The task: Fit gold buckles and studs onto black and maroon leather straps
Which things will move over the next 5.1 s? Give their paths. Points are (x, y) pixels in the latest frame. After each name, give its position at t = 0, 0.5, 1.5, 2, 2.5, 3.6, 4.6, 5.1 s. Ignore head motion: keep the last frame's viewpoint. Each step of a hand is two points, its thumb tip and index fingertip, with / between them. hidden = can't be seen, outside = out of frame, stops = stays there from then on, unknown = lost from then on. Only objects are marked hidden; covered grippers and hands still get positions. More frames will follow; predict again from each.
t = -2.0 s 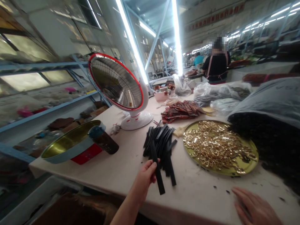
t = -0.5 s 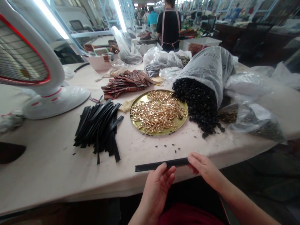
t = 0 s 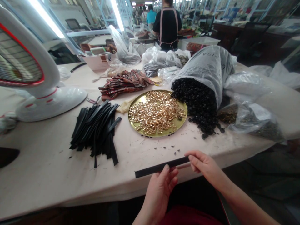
black leather strap: (164, 167) (168, 165) (189, 165) (177, 151) (163, 158) (180, 164) (184, 159) (169, 149)
small black keeper loop: hidden hidden hidden hidden (187, 111) (184, 134) (187, 154) hidden
left hand: (170, 167)/(169, 167) (176, 166)/(175, 156) (188, 157)/(188, 156) unknown
right hand: (190, 157)/(187, 159) (191, 157)/(190, 157) (187, 138)/(183, 137) (187, 135)/(183, 136) (186, 114)/(184, 115) (185, 134)/(184, 132) (187, 151)/(187, 147) (179, 134)/(178, 137)

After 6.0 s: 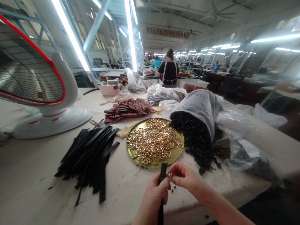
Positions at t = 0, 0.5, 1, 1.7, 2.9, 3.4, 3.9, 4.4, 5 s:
black leather strap: (162, 193) (166, 197) (170, 201) (171, 195) (177, 194) (183, 182) (175, 196) (169, 193) (169, 178)
gold buckle: (170, 176) (175, 190) (174, 191) (172, 190) (173, 194) (174, 196) (175, 198) hidden hidden
left hand: (170, 176)/(168, 179) (174, 191)/(173, 187) (176, 198)/(177, 204) (176, 194)/(176, 203) unknown
right hand: (170, 178)/(171, 175) (179, 190)/(180, 192) (175, 197)/(175, 190) (175, 188)/(173, 189) (175, 192)/(175, 197) unknown

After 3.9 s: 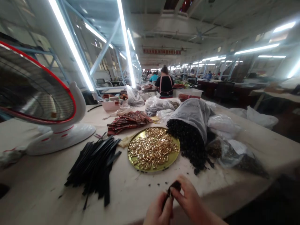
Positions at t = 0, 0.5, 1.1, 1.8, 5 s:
black leather strap: (171, 191) (166, 191) (166, 178) (162, 190) (176, 189)
small black keeper loop: hidden hidden (176, 160) (176, 181) (182, 184)
right hand: (173, 190)/(174, 193) (179, 178)/(178, 185) (179, 162)/(178, 162) (172, 186)/(170, 181) (181, 181)/(178, 188)

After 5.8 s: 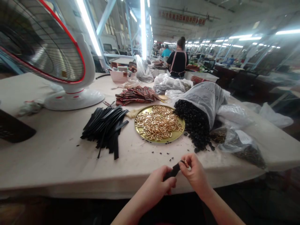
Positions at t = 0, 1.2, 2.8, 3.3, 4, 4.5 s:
black leather strap: (170, 175) (170, 171) (158, 152) stops
black leather strap: hidden hidden hidden (159, 154) (173, 159) (184, 172)
gold buckle: (185, 164) (182, 165) hidden (174, 148) stops
small black keeper loop: hidden hidden hidden (184, 132) (182, 142) (185, 145)
left hand: (174, 180)/(175, 179) (172, 176)/(174, 168) unknown
right hand: (180, 163)/(184, 163) (174, 169)/(175, 169) (168, 154)/(167, 145) (185, 134)/(184, 133) (183, 141)/(183, 146) (186, 142)/(182, 144)

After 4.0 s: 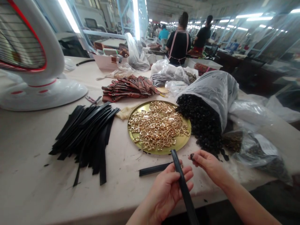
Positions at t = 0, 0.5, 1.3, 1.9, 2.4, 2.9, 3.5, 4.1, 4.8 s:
black leather strap: (183, 186) (203, 214) (185, 188) (173, 166) (170, 181) (171, 205) (170, 204) (169, 197) (171, 207)
gold buckle: hidden hidden hidden hidden (184, 130) (186, 183) (182, 175) (181, 175) (180, 183)
small black keeper loop: (192, 156) (199, 165) (194, 167) hidden hidden hidden hidden hidden hidden
left hand: (183, 174)/(181, 163) (205, 203)/(199, 180) (187, 184)/(190, 185) (176, 163)/(176, 166) (173, 166)/(173, 170) (182, 181)/(180, 185) (179, 180)/(176, 186) (180, 179)/(177, 182) (182, 184)/(179, 188)
right hand: (194, 156)/(193, 161) (201, 162)/(194, 161) (196, 166)/(189, 163) (185, 148)/(182, 144) (182, 130)/(182, 130) (186, 190)/(185, 176) (181, 193)/(180, 190) (188, 182)/(182, 183) (184, 191)/(185, 192)

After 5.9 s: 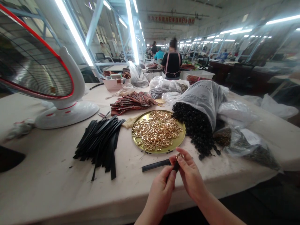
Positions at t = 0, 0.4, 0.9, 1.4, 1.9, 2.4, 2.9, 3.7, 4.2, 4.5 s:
black leather strap: (172, 174) (171, 175) (168, 172) (167, 172) (171, 178) (170, 182) (170, 179) (172, 176) (167, 182) (166, 169)
gold buckle: (180, 157) (177, 161) (170, 167) (172, 167) (175, 173) (174, 177) (175, 173) (175, 171) (171, 175) hidden
left hand: (176, 172)/(178, 172) (174, 173)/(177, 171) (173, 172)/(174, 174) (173, 171)/(174, 176) (175, 176)/(175, 183) (173, 176)/(174, 186) (177, 177)/(176, 184) (177, 174)/(177, 181) (174, 178)/(172, 172) (171, 168)/(171, 171)
right hand: (180, 158)/(178, 150) (182, 162)/(177, 155) (175, 169)/(172, 168) (174, 165)/(175, 168) (177, 168)/(178, 170) (176, 173)/(176, 173) (177, 168)/(177, 170) (178, 169)/(179, 172) (178, 179)/(176, 183) (190, 150)/(188, 150)

